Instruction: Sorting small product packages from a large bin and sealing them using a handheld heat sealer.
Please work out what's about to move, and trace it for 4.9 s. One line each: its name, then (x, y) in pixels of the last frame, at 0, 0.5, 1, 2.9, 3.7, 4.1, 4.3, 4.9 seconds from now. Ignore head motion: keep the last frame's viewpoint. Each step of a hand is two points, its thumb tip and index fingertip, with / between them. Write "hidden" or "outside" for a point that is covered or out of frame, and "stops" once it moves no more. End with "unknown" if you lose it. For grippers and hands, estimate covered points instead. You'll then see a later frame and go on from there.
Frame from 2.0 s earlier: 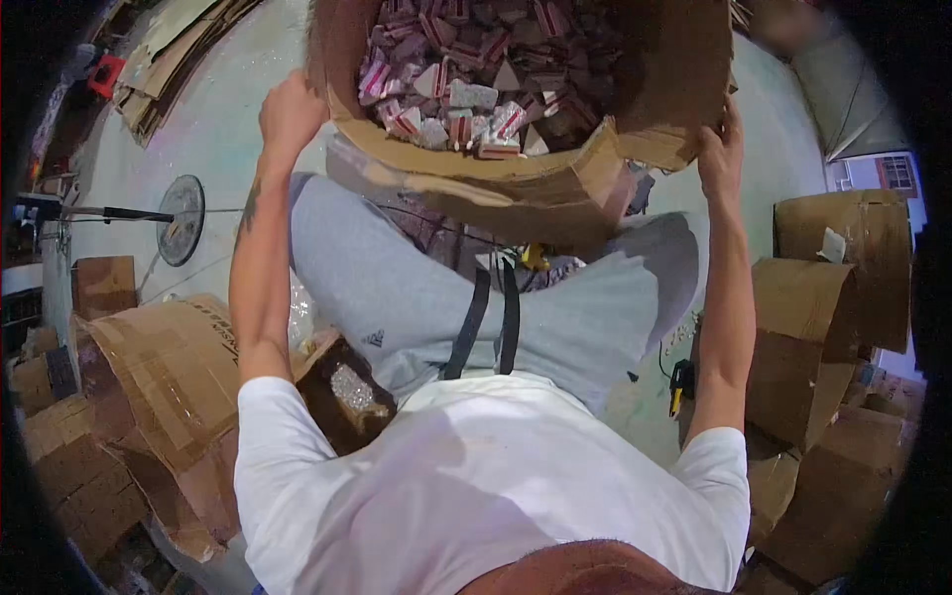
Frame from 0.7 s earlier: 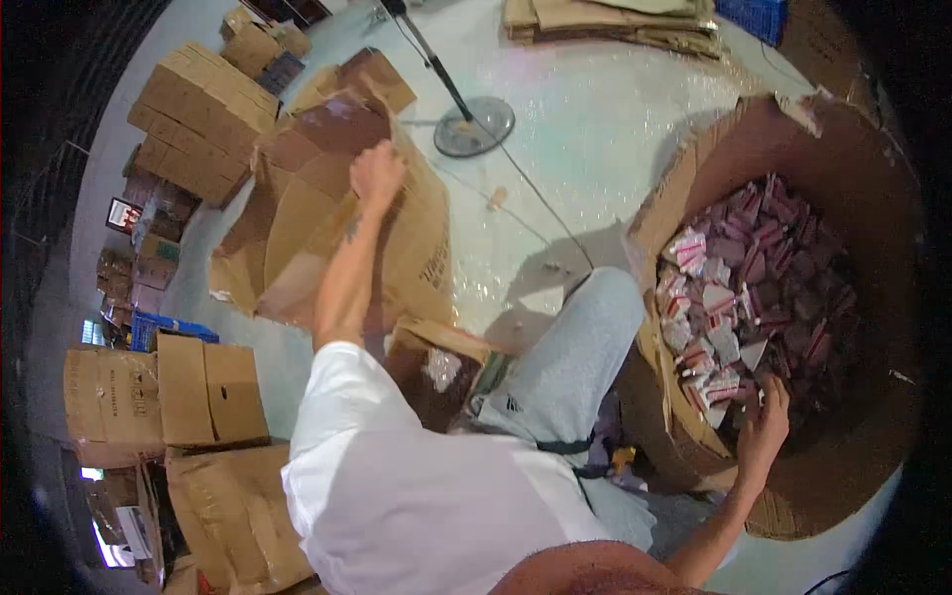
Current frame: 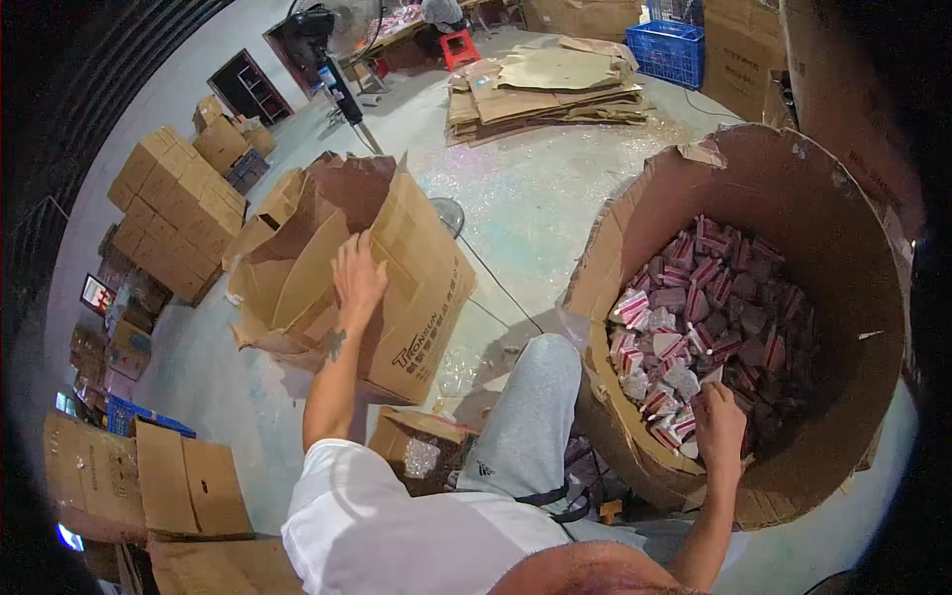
bunch of pink-striped wedge packets: hidden hidden hidden (720, 342) (717, 368) (722, 373) (717, 357) (705, 351)
left hand: (384, 258)/(368, 238) (693, 318)/(696, 292) (669, 367)/(672, 345) (718, 349)/(717, 341) (694, 403)/(710, 394) (709, 400)/(728, 384) (714, 389)/(722, 375) (712, 362)/(708, 360)
right hand: (702, 402)/(708, 386) (699, 388)/(705, 378) (714, 369)/(725, 369) (713, 422)/(719, 443) (728, 387)/(731, 392) (742, 390)/(745, 381) (744, 373)/(745, 370) (769, 368)/(777, 367)

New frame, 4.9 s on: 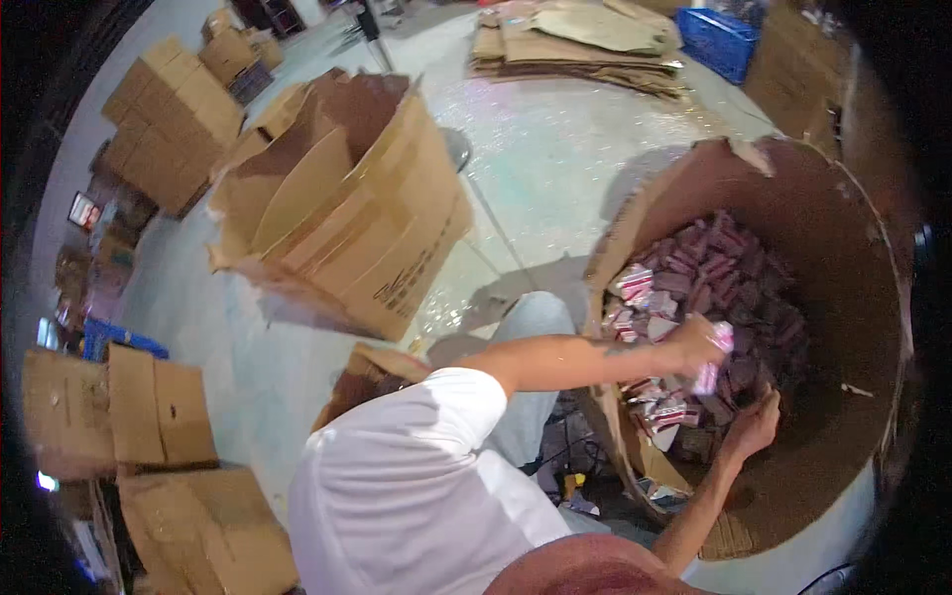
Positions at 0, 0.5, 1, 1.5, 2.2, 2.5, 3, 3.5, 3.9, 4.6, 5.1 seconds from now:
bunch of pink-striped wedge packets: (714, 357) (723, 353) (701, 337) (689, 302) (670, 254) stops
pink-striped wedge packet: hidden hidden hidden hidden (685, 360) (689, 305) (680, 280) stops
pink-striped wedge packet: hidden hidden hidden hidden hidden hidden (673, 415) (700, 368) (718, 340) (698, 246) (698, 246)
left hand: (712, 365)/(708, 361) (727, 335)/(731, 351) (707, 352)/(710, 340) (700, 309)/(707, 282) (690, 374)/(695, 347) (701, 331)/(699, 306) (696, 368)/(722, 331) (690, 386)/(699, 365) (714, 357)/(704, 332) (688, 351)/(700, 320) (678, 392)/(707, 376)
right hand: (764, 389)/(771, 391) (711, 368)/(737, 359) (678, 374)/(704, 360) (708, 399)/(707, 399) (715, 370)/(718, 371) (712, 391)/(732, 382) (674, 422)/(690, 415) (709, 371)/(709, 367) (723, 366)/(733, 364) (635, 413)/(648, 424) (679, 394)/(681, 385)

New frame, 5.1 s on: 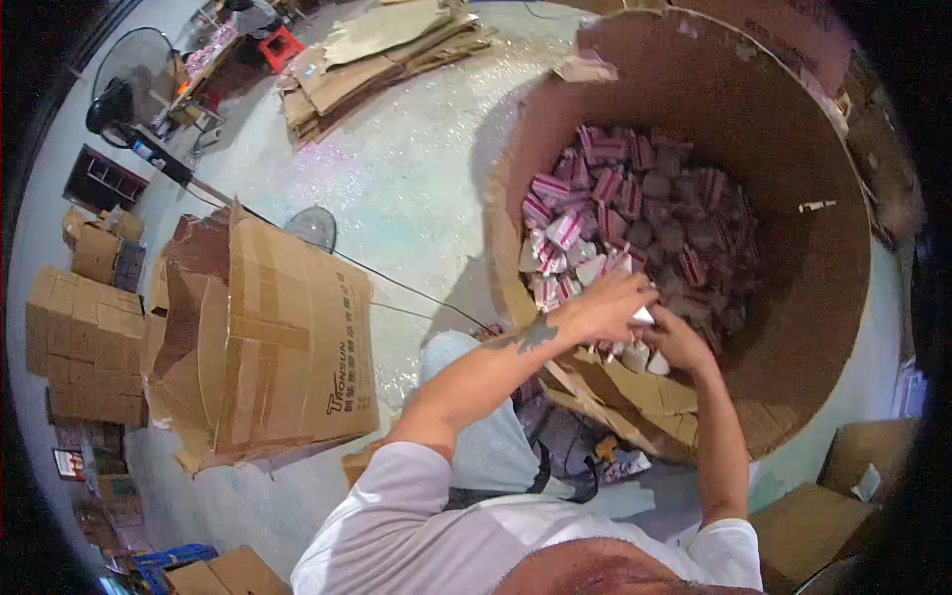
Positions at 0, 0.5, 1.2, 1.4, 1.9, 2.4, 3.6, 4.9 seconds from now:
pink-striped wedge packet: (643, 314) (636, 279) (582, 244) (567, 235) (567, 235) hidden hidden hidden
pink-striped wedge packet: hidden hidden hidden hidden hidden hidden (656, 264) (563, 232)
left hand: (636, 330)/(654, 296) (632, 295)/(621, 271) (636, 246)/(621, 197) (649, 277)/(648, 247) (649, 283)/(637, 263) (623, 211)/(593, 160) (660, 285)/(655, 275) (622, 210)/(600, 184)
right hand: (638, 327)/(636, 316) (638, 297)/(637, 292) (635, 250)/(641, 250) (653, 244)/(652, 237) (650, 244)/(650, 246) (599, 307)/(620, 284) (682, 240)/(670, 236) (641, 279)/(655, 285)

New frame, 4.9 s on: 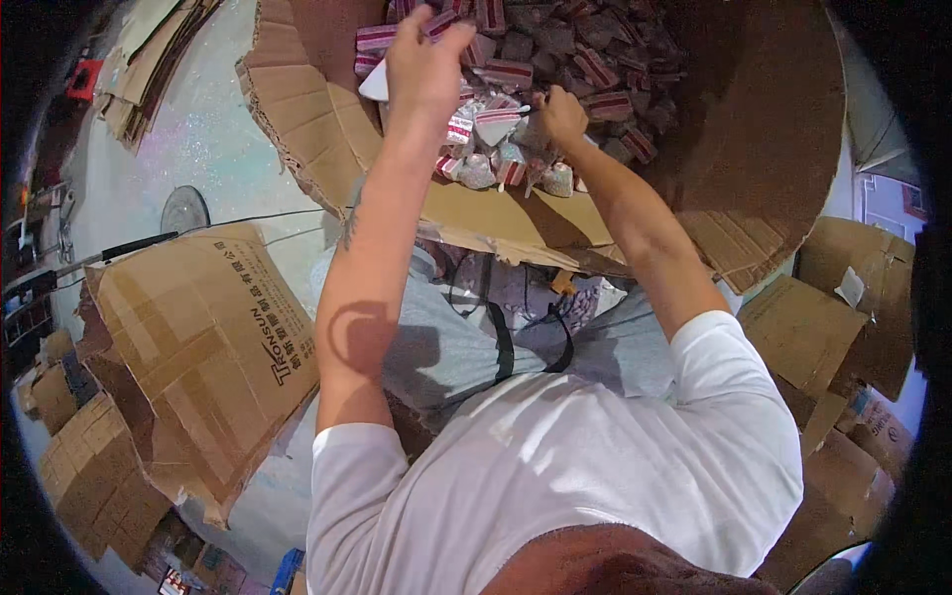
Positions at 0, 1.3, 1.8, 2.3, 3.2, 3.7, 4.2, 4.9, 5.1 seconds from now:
pink-striped wedge packet: (498, 122) (490, 123) (527, 74) hidden hidden hidden hidden hidden hidden
pink-striped wedge packet: hidden hidden hidden hidden (513, 47) (490, 29) hidden hidden hidden
left hand: (468, 25)/(432, 6) (487, 41)/(454, 7) (537, 98)/(510, 57) (472, 25)/outside (546, 52)/(528, 35) (512, 46)/(465, 15) (479, 60)/outside (628, 547)/(631, 344) (599, 423)/(498, 470)
right hand: (533, 95)/(553, 98) (506, 104)/(511, 108) (545, 55)/(542, 58) (500, 157)/(511, 133) (563, 48)/(559, 37) (530, 101)/(531, 92) (534, 174)/(527, 165) (546, 140)/(544, 137) (561, 124)/(555, 116)

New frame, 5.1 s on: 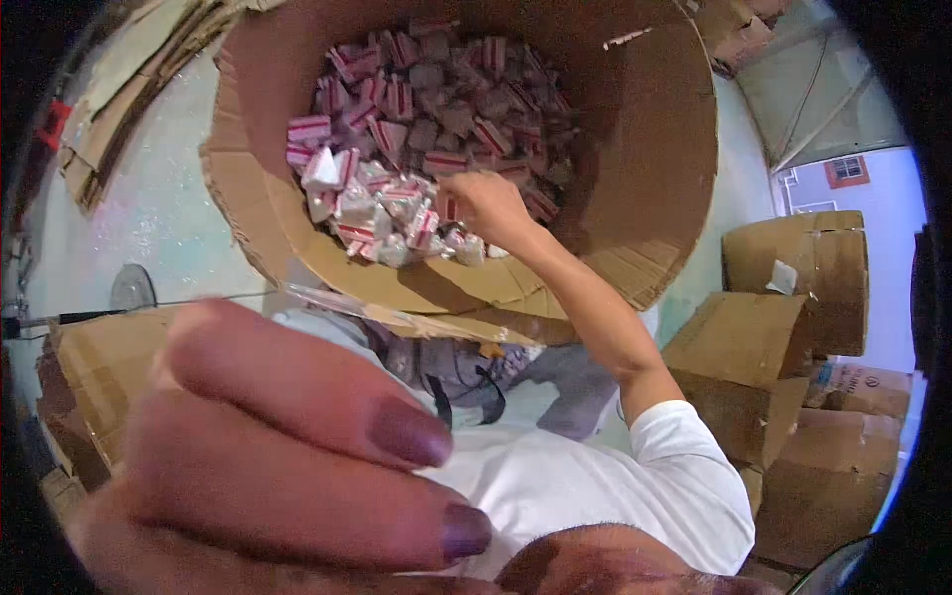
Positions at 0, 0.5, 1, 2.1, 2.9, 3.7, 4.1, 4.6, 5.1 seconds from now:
pink-striped wedge packet: (451, 205) (449, 223) (450, 208) (423, 146) hidden hidden hidden hidden hidden
pink-striped wedge packet: hidden hidden hidden hidden hidden hidden hidden (434, 140) (420, 189)
left hand: (411, 397)/(352, 434) (396, 309)/(370, 258) (466, 219)/(459, 191) (446, 175)/(420, 136) (432, 179)/(397, 131) (394, 156)/(369, 125) (427, 187)/(405, 145) (433, 156)/(392, 119) (448, 180)/(434, 172)
right hand: (460, 204)/(455, 198) (465, 228)/(456, 202) (461, 184)/(456, 180) (433, 118)/(433, 115) (424, 222)/(425, 216) (498, 134)/(498, 137) (494, 204)/(495, 197) (453, 133)/(466, 125) (449, 140)/(435, 141)

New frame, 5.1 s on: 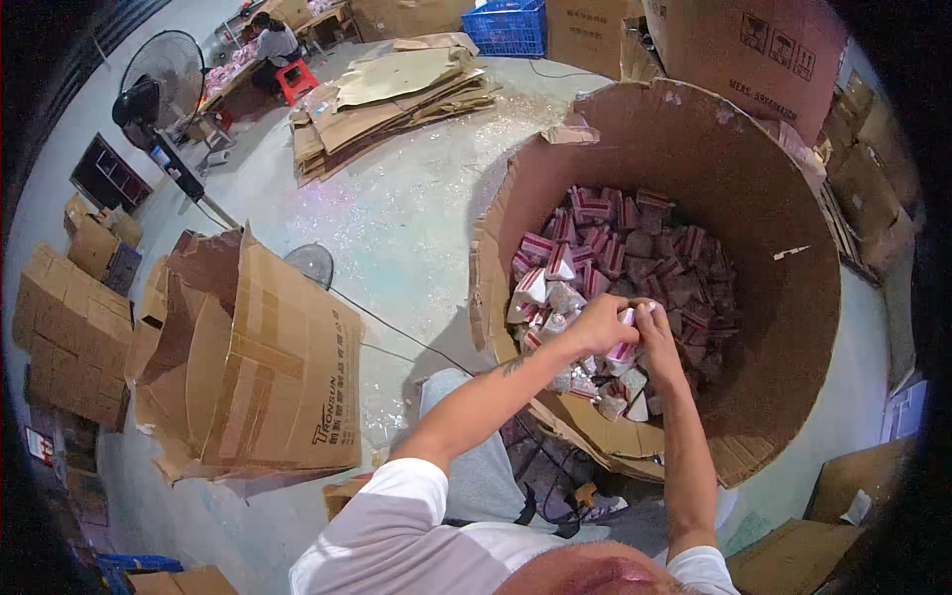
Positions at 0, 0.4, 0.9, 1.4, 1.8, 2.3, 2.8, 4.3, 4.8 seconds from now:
pink-striped wedge packet: (626, 330) (637, 321) (584, 269) stops
pink-striped wedge packet: hidden hidden hidden hidden (613, 303) (578, 248) hidden (596, 261) (596, 261)
left hand: (637, 334)/(629, 324) (649, 333)/(637, 323) (577, 275)/(564, 252) (557, 300)/(549, 265) (610, 320)/(614, 292) (589, 269)/(567, 239) (626, 290)/(618, 243) (604, 316)/(596, 291) (607, 332)/(611, 298)
right hand: (650, 305)/(638, 301) (652, 305)/(647, 300) (622, 379)/(631, 367) (597, 359)/(597, 358) (630, 319)/(629, 306) (637, 318)/(646, 313) (641, 355)/(648, 351) (633, 366)/(634, 365) (635, 356)/(634, 349)

